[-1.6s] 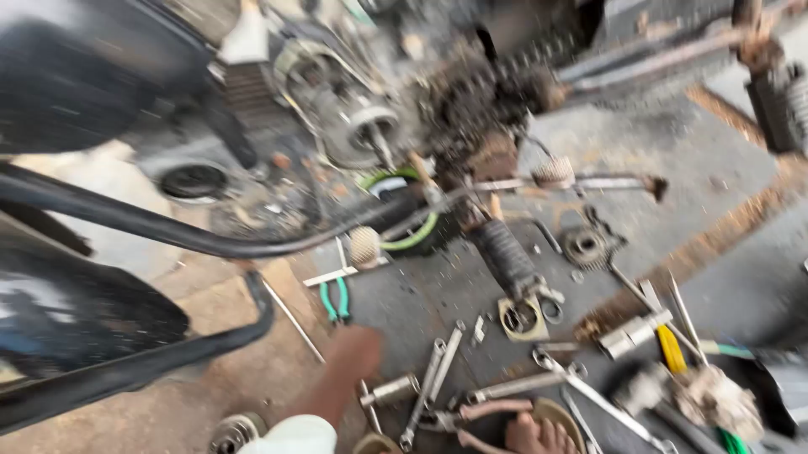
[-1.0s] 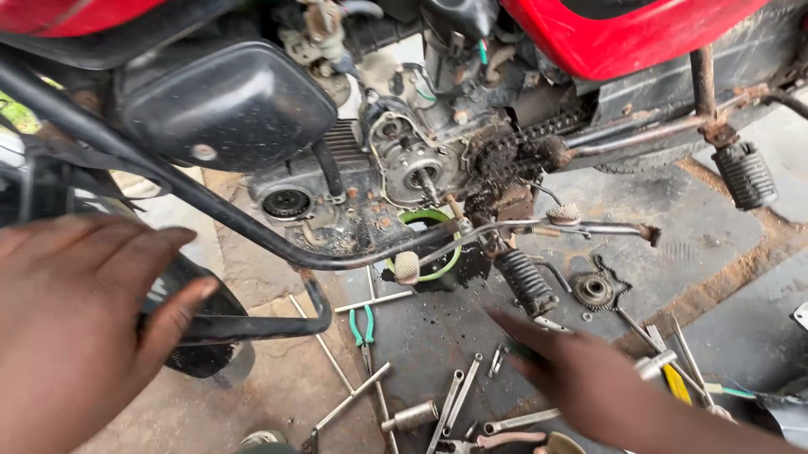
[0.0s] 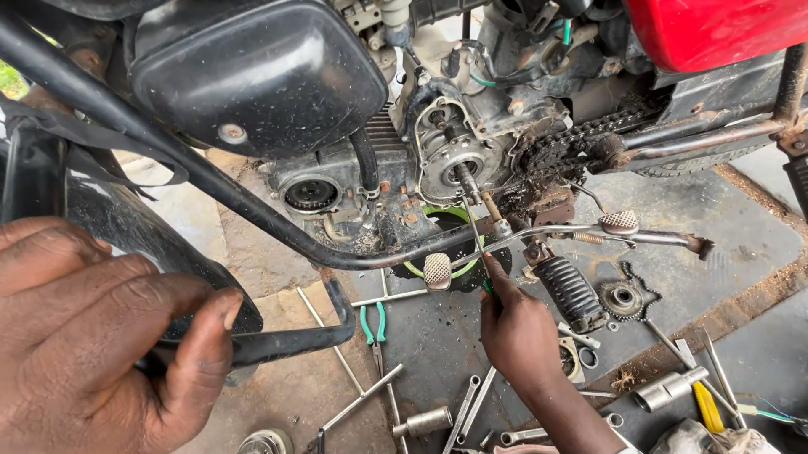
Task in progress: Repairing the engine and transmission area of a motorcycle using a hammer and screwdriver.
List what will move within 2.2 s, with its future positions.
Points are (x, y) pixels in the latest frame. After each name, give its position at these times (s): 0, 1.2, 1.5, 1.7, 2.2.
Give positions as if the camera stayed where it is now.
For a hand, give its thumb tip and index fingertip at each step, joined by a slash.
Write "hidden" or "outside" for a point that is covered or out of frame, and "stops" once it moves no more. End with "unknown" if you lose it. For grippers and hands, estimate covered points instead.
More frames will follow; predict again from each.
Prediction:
green-handled screwdriver: (481, 256) (473, 251) (545, 226) (530, 207) (562, 177)
left hand: (229, 312)/(209, 301) (252, 263)/(204, 289) (236, 262)/(187, 296) (241, 259)/(194, 295) (158, 239)/(170, 237)
right hand: (488, 295)/(491, 253) (477, 299)/(489, 256) (552, 260)/(558, 223) (546, 244)/(544, 207) (590, 203)/(569, 172)

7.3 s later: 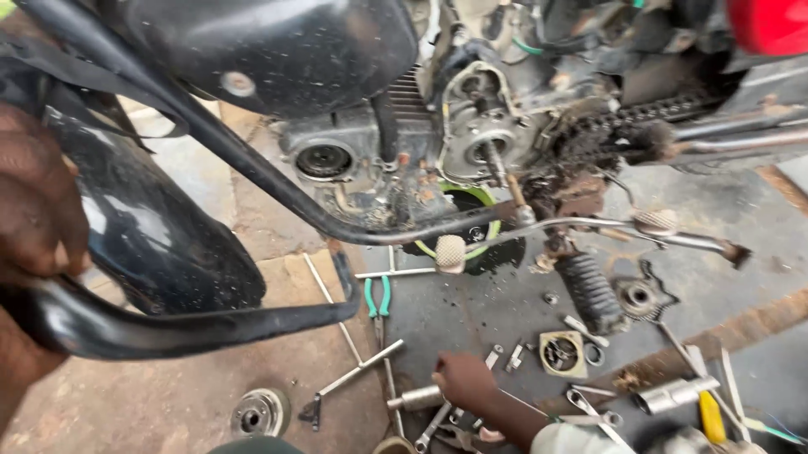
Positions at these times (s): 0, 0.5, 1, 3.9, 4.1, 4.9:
steel T-handle socket wrench: (356, 354) (367, 343) (362, 371) (592, 198) (595, 195) (605, 160)
right hand: (437, 376)/(443, 369) (392, 346)/(384, 332) (379, 387)/(364, 378) unknown

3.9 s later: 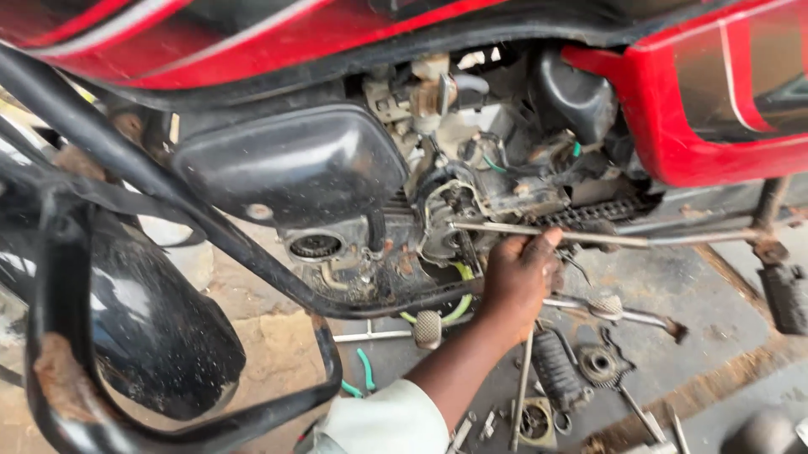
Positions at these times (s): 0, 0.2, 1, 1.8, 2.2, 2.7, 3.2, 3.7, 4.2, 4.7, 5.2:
steel T-handle socket wrench: (535, 271) (539, 269) (546, 239) (542, 245) (545, 250) (544, 252) (544, 253) (539, 256) (549, 249) (547, 260) (545, 250)
dark-handled sledge hammer: hidden hidden (747, 291) (729, 293) (781, 278) (779, 279) (745, 310) (755, 314) (724, 310) (759, 333) (778, 334)
left hand: (554, 233)/(558, 248) (553, 231)/(549, 248) (550, 204)/(539, 230) (546, 209)/(543, 228) (548, 209)/(541, 233) (547, 206)/(542, 229) (551, 207)/(539, 237) (547, 209)/(545, 229) (542, 203)/(542, 230) (549, 210)/(554, 224) (545, 206)/(555, 217)

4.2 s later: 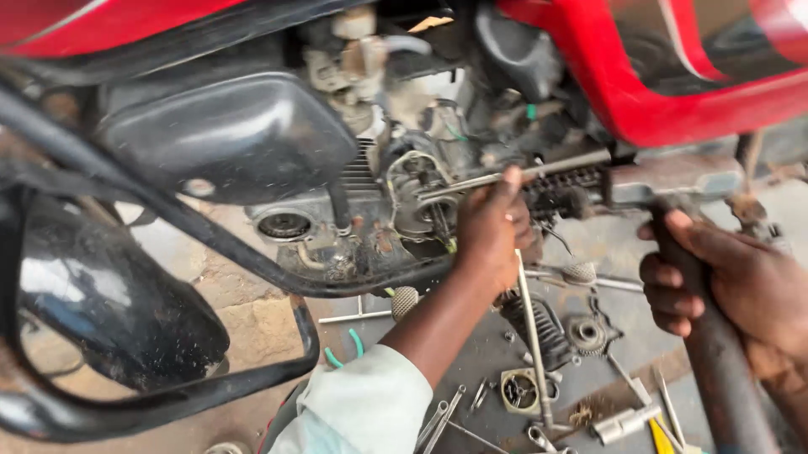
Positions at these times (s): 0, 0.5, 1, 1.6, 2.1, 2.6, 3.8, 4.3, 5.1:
green-handled screwdriver: (486, 441) (486, 441) (486, 441) (486, 441) (486, 441) hidden (500, 237) (497, 216) (492, 245)
steel T-handle socket wrench: (515, 227) (515, 234) (516, 226) (545, 387) (395, 421) (359, 399) stops
dark-handled sledge hammer: (697, 284) (732, 305) (763, 307) (707, 388) (576, 363) (564, 410) stops
left hand: (515, 181)/(516, 209) (523, 188)/(530, 202) (519, 184)/(530, 195) (565, 398)/(527, 406) (419, 417)/(407, 412) (432, 401)/(427, 390) (73, 299)/(98, 289) (142, 325)/(99, 296) (161, 311)/(114, 312)
right hand: (682, 228)/(651, 249) (725, 235)/(686, 254) (777, 213)/(775, 224) (673, 342)/(662, 348) (576, 375)/(583, 358) (501, 437)/(494, 415) (517, 268)/(506, 234) (518, 245)/(535, 227) (506, 248)/(519, 242)

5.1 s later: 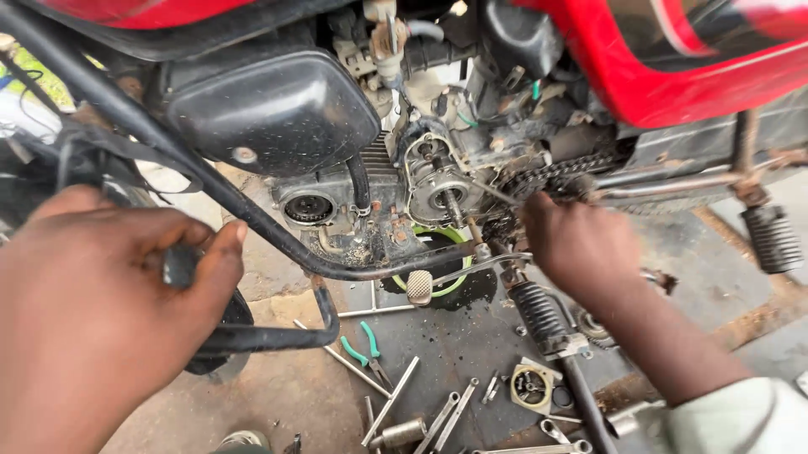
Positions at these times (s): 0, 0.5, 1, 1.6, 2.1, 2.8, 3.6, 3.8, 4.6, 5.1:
green-handled screwdriver: (513, 202) (495, 253) (520, 232) (543, 272) (468, 275) (468, 268) (496, 264) (505, 248) (506, 202) (502, 195)
left hand: (239, 243)/(202, 246) (217, 249)/(184, 254) (220, 244)/(190, 255) (213, 235)/(193, 255) (199, 234)/(184, 269) (215, 239)/(197, 259) (217, 241)/(193, 262) (213, 241)/(189, 262) (164, 229)/(98, 180) (163, 234)/(110, 182)
right hand: (524, 219)/(535, 215) (489, 268)/(494, 244) (531, 251)/(524, 221) (547, 288)/(543, 277) (478, 303)/(471, 273) (475, 313)/(478, 274) (504, 290)/(510, 267) (516, 266)/(524, 246) (526, 217)/(543, 207) (524, 204)/(552, 208)

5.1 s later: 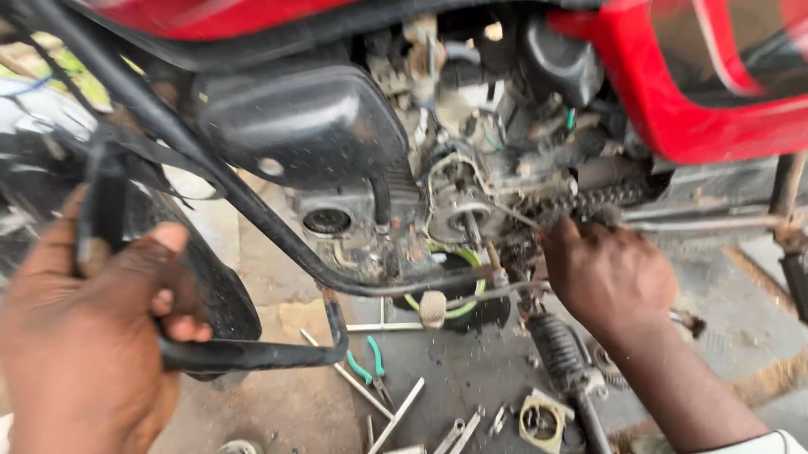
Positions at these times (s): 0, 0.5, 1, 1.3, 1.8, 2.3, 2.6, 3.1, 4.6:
green-handled screwdriver: (528, 222) (541, 242) (497, 285) (536, 255) (554, 231) (531, 237) (534, 238) (530, 328) (451, 287)
left hand: (172, 235)/(122, 174) (180, 242)/(147, 185) (150, 245)/(111, 181) (163, 243)/(125, 181) (172, 236)/(136, 176) (164, 243)/(133, 184) (156, 238)/(124, 182) (162, 230)/(133, 175) (165, 223)/(136, 175)
right hand: (548, 233)/(576, 239) (550, 247)/(575, 243) (509, 278)/(481, 285) (549, 264)/(531, 270) (560, 241)/(581, 231) (544, 256)/(560, 253) (549, 252)/(566, 257) (518, 341)/(519, 330) (461, 300)/(438, 301)

